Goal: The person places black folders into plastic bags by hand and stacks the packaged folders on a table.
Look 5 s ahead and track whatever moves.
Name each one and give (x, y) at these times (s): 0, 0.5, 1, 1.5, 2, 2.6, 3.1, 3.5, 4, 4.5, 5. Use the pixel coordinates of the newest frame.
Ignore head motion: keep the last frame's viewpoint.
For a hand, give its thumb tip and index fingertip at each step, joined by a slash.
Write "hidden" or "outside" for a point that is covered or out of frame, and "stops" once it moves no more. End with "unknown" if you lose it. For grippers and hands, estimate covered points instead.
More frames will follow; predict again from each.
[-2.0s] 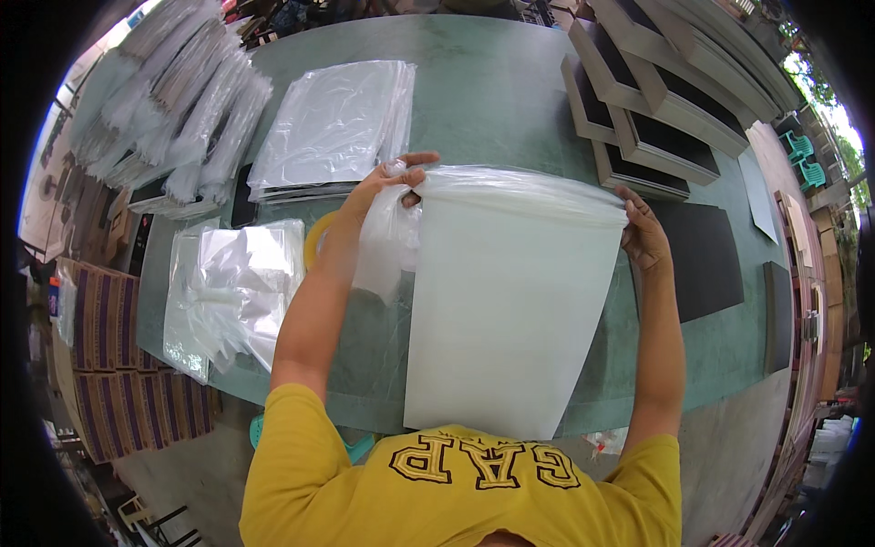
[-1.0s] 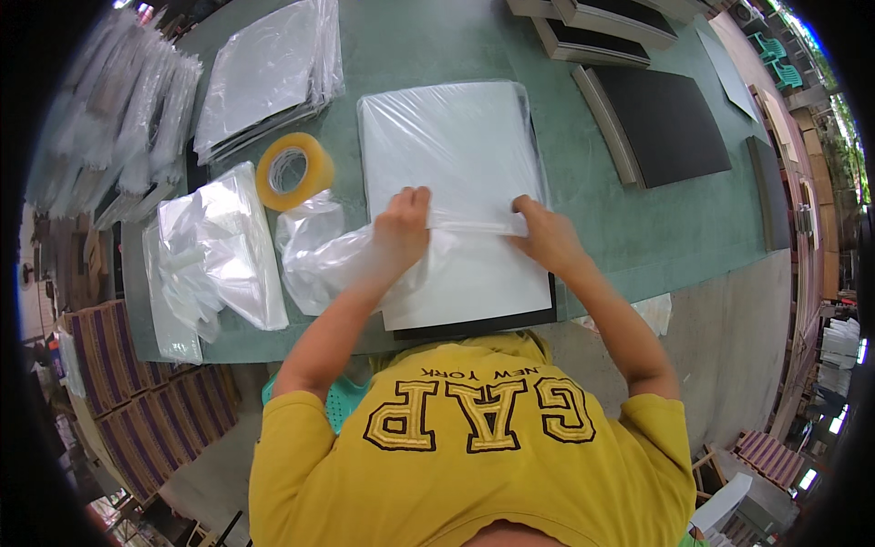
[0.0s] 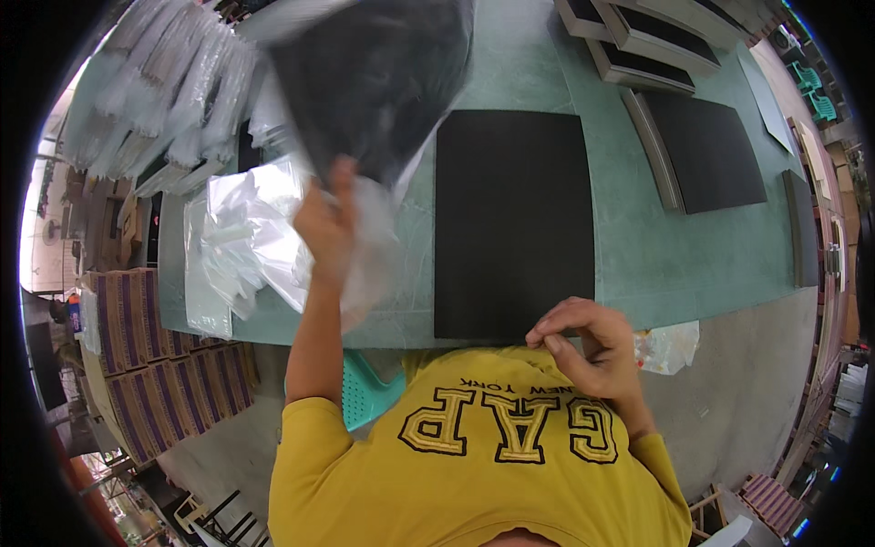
black and white folder sheet: (372, 79) (310, 67) (317, 68) (309, 74) stops
clear plastic bag: (372, 79) (310, 67) (317, 68) (309, 74) stops
bunch of clear plastic bags: (349, 246) (341, 173) (345, 190) (466, 207) (461, 216) (455, 233) (402, 248) (450, 243) (431, 219) (441, 269) (384, 247)
clear plastic bag: hidden hidden hidden hidden hidden (541, 236) (511, 220) (546, 216) (584, 217) (535, 242) (516, 245)
left hand: (342, 171)/(336, 194) (310, 96)/(310, 101) (312, 109)/(312, 111) (518, 190)/(505, 162) (516, 218)/(508, 194) (529, 228)/(524, 200) (370, 196)/(371, 181) (526, 229)/(514, 226) (549, 242)/(534, 221) (461, 192)/(471, 182) (414, 268)/(417, 259)
right hand: (553, 337)/(543, 330) (540, 294)/(532, 288) (535, 284)/(532, 280) (584, 183)/(534, 191) (545, 210)/(539, 212) (555, 206)/(548, 210) (563, 229)/(551, 233) (577, 213)/(556, 219) (592, 162)/(593, 155) (552, 259)/(520, 253) (598, 306)/(596, 288)

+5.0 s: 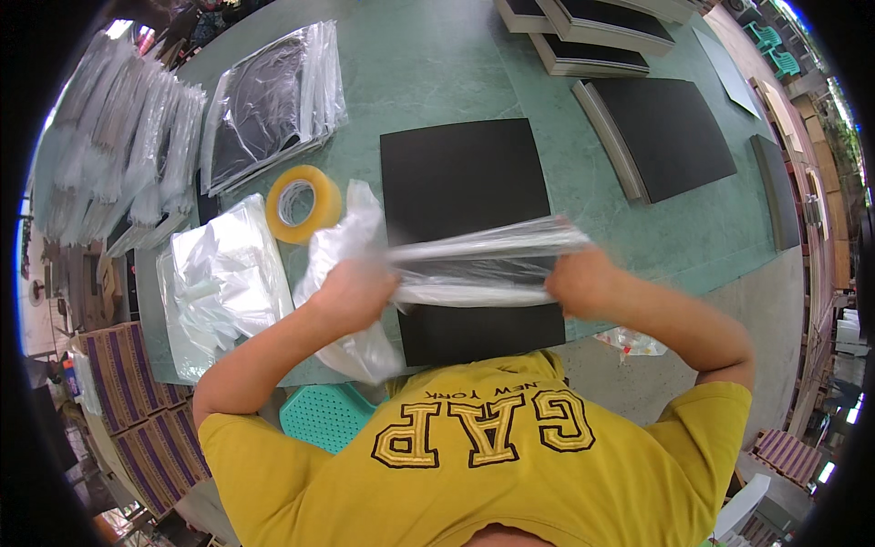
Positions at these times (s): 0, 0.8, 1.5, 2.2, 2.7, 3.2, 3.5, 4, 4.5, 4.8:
bunch of clear plastic bags: (349, 280) (367, 222) (313, 203) (349, 348) (342, 340) (320, 374) (358, 322) (318, 236) (327, 223) (326, 206)
black and white folder sheet: (470, 235) (476, 239) (473, 214) (456, 237) (466, 237) (471, 247) (380, 132) (242, 96) (257, 107) (273, 103)
clear plastic bag: (479, 263) (460, 147) (464, 105) (455, 219) (462, 217) (471, 247) (381, 131) (242, 96) (257, 107) (273, 103)
left hand: (380, 298)/(383, 288) (368, 157)/(377, 131) (336, 122)/(346, 119) (422, 308)/(410, 299) (389, 304)/(396, 283) (416, 384)/(409, 356) (324, 260)/(318, 235) (227, 137)/(238, 133) (240, 164)/(245, 161) (318, 109)/(320, 112)
right hand: (568, 312)/(566, 294) (543, 133)/(527, 116) (591, 94)/(574, 91) (531, 319)/(542, 293) (571, 286)/(569, 268) (582, 352)/(578, 351) (536, 343)/(515, 343) (531, 294)/(518, 298) (541, 283)/(533, 281) (432, 224)/(460, 131)

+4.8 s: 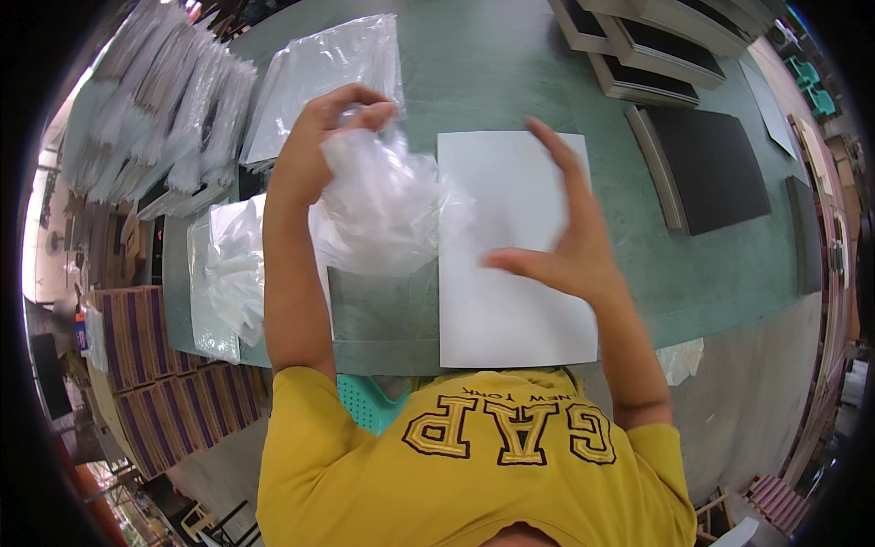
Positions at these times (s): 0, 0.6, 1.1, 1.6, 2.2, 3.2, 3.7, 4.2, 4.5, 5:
bunch of clear plastic bags: (383, 202) (488, 238) (491, 233) (483, 232) (391, 233) (436, 235) (425, 247) (496, 299) (451, 338) (371, 219)
clear plastic bag: hidden hidden hidden (563, 267) (531, 250) (545, 279) (512, 237) (550, 241) (589, 275) (465, 304)
left hand: (386, 103)/(384, 106) (538, 230)/(524, 190) (534, 239)/(525, 206) (568, 248)/(557, 215) (395, 238)/(391, 234) (518, 246)/(517, 242) (470, 216)/(447, 196) (515, 191)/(518, 220) (419, 253)/(426, 243) (408, 246)/(406, 243)
right hand: (494, 235)/(531, 146) (580, 316)/(565, 298) (591, 219)/(581, 221) (589, 231)/(581, 235) (616, 250)/(613, 248) (564, 255)/(555, 260) (558, 280)/(560, 280) (584, 235)/(556, 240) (623, 247)/(597, 239) (575, 323)/(567, 318)

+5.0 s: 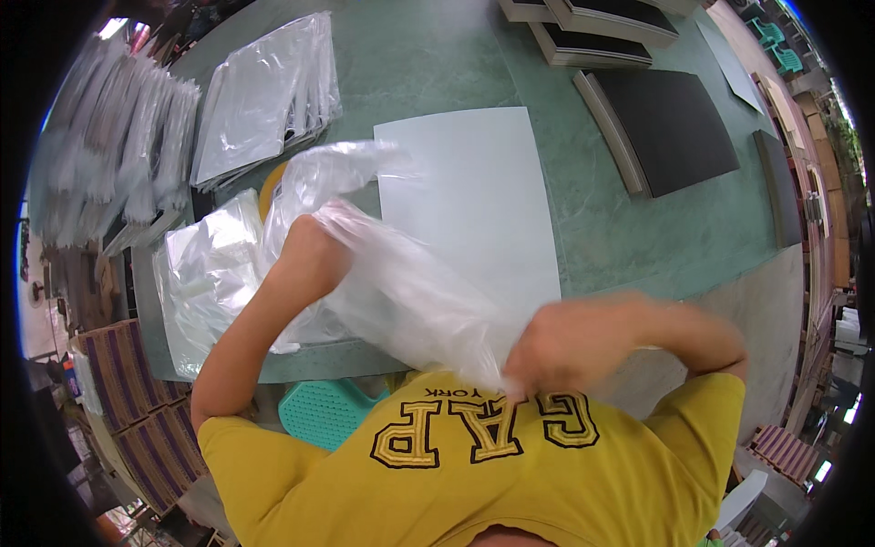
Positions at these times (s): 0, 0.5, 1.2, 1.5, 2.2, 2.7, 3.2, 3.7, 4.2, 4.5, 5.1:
bunch of clear plastic bags: (314, 219) (329, 237) (351, 250) (340, 222) (346, 293) (312, 309) (319, 337) (339, 258) (294, 223) (287, 243) (385, 234)
black and white folder sheet: (469, 230) (469, 230) (470, 229) (472, 202) (439, 224) (467, 238) (482, 235) (280, 89) (260, 92) (247, 103) (255, 98)
clear plastic bag: (417, 294) (460, 257) (455, 116) (466, 84) (437, 187) (460, 209) (480, 233) (280, 89) (260, 92) (247, 103) (255, 98)
left hand: (354, 241)/(352, 239) (379, 349)/(375, 335) (366, 133)/(369, 117) (338, 103)/(347, 98) (456, 293)/(446, 269) (384, 310)/(385, 290) (423, 367)/(419, 338) (240, 155)/(247, 152) (249, 134)/(259, 139) (261, 140)/(264, 147) (426, 145)/(421, 144)
right hand: (537, 302)/(528, 297) (534, 199)/(527, 185) (554, 115)/(544, 99) (577, 81)/(559, 72) (512, 278)/(518, 256) (581, 283)/(580, 264) (590, 341)/(586, 337) (545, 334)/(533, 332) (540, 304)/(528, 304) (540, 310)/(530, 307) (462, 239)/(458, 213)

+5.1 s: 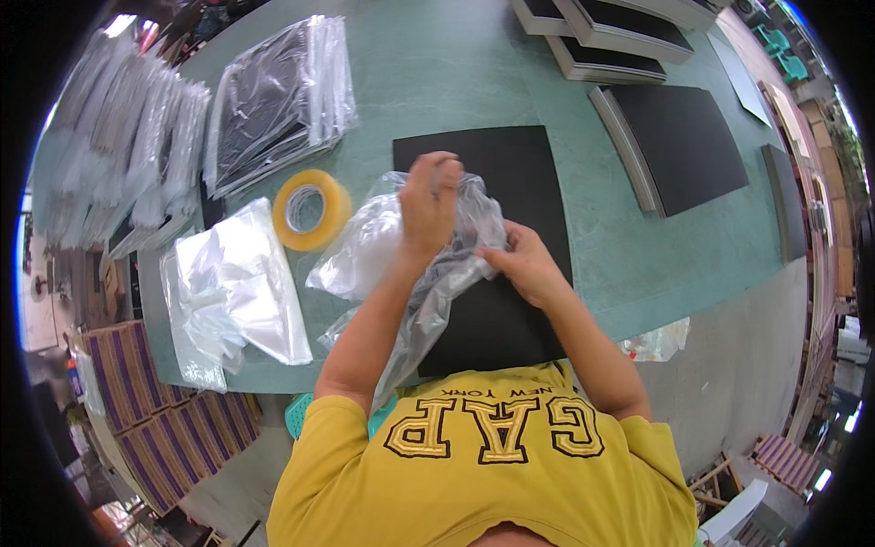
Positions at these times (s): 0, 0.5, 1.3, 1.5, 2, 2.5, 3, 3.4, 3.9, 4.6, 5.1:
bunch of clear plastic bags: (403, 253) (405, 251) (417, 263) (417, 262) (356, 262) (393, 293) (390, 254) (361, 268) (339, 244) (347, 260) (333, 328)
clear plastic bag: hidden (512, 300) (515, 310) (542, 308) (505, 272) (468, 268) (498, 286) (476, 217) (464, 143) (473, 150) (474, 232)
left hand: (446, 165)/(441, 163) (505, 271)/(504, 250) (536, 263)/(524, 261) (534, 262)/(523, 260) (508, 284)/(497, 259) (421, 204)/(434, 216) (404, 347)/(406, 338) (374, 278)/(369, 274) (377, 152)/(387, 134) (360, 199)/(367, 195) (446, 332)/(427, 316)
right hand: (480, 259)/(474, 232) (550, 319)/(555, 306) (540, 247)/(539, 263) (551, 231)/(540, 249) (554, 218)/(552, 208) (493, 351)/(468, 333) (570, 294)/(573, 284) (569, 186)/(561, 166) (557, 138)/(541, 123) (598, 185)/(588, 190) (540, 331)/(554, 311)

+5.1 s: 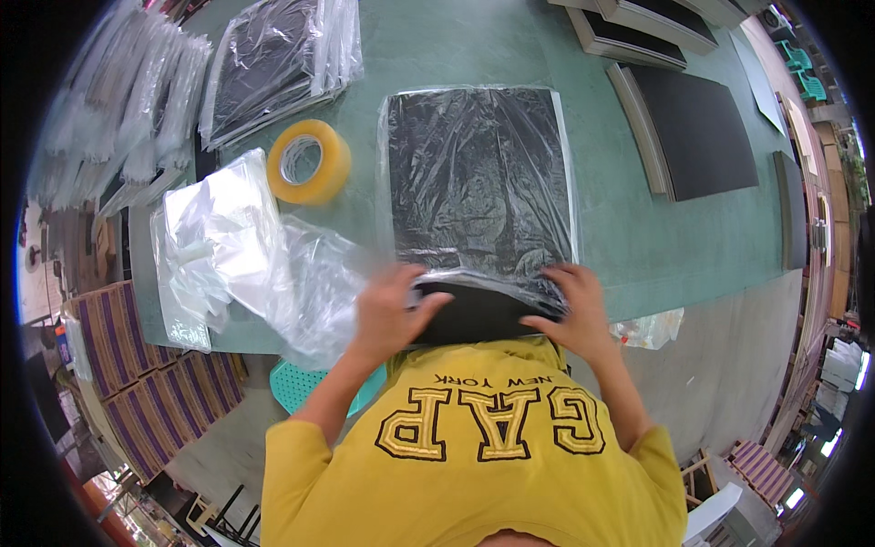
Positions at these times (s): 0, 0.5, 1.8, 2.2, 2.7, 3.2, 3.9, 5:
bunch of clear plastic bags: (321, 287) (294, 276) (320, 304) (333, 289) (315, 201) (319, 162) (475, 186) (458, 234)
black and white folder sheet: (481, 215) (472, 210) (479, 219) (473, 211) (235, 54) (258, 59) (280, 50) (280, 50)
clear plastic bag: (479, 191) (472, 192) (479, 216) (473, 201) (236, 54) (259, 59) (280, 50) (280, 50)
left hand: (441, 296)/(422, 278) (387, 279)/(392, 261) (397, 352)/(400, 342) (461, 334)/(468, 288) (218, 109)/(230, 115) (256, 107)/(265, 109) (514, 169)/(503, 141) (488, 241)/(491, 200)
right hand: (539, 302)/(555, 282) (582, 279)/(587, 271) (592, 301)/(595, 288) (571, 319)/(570, 308) (547, 312)/(540, 299) (527, 279)/(528, 267) (526, 183)/(536, 167) (621, 168)/(615, 178)

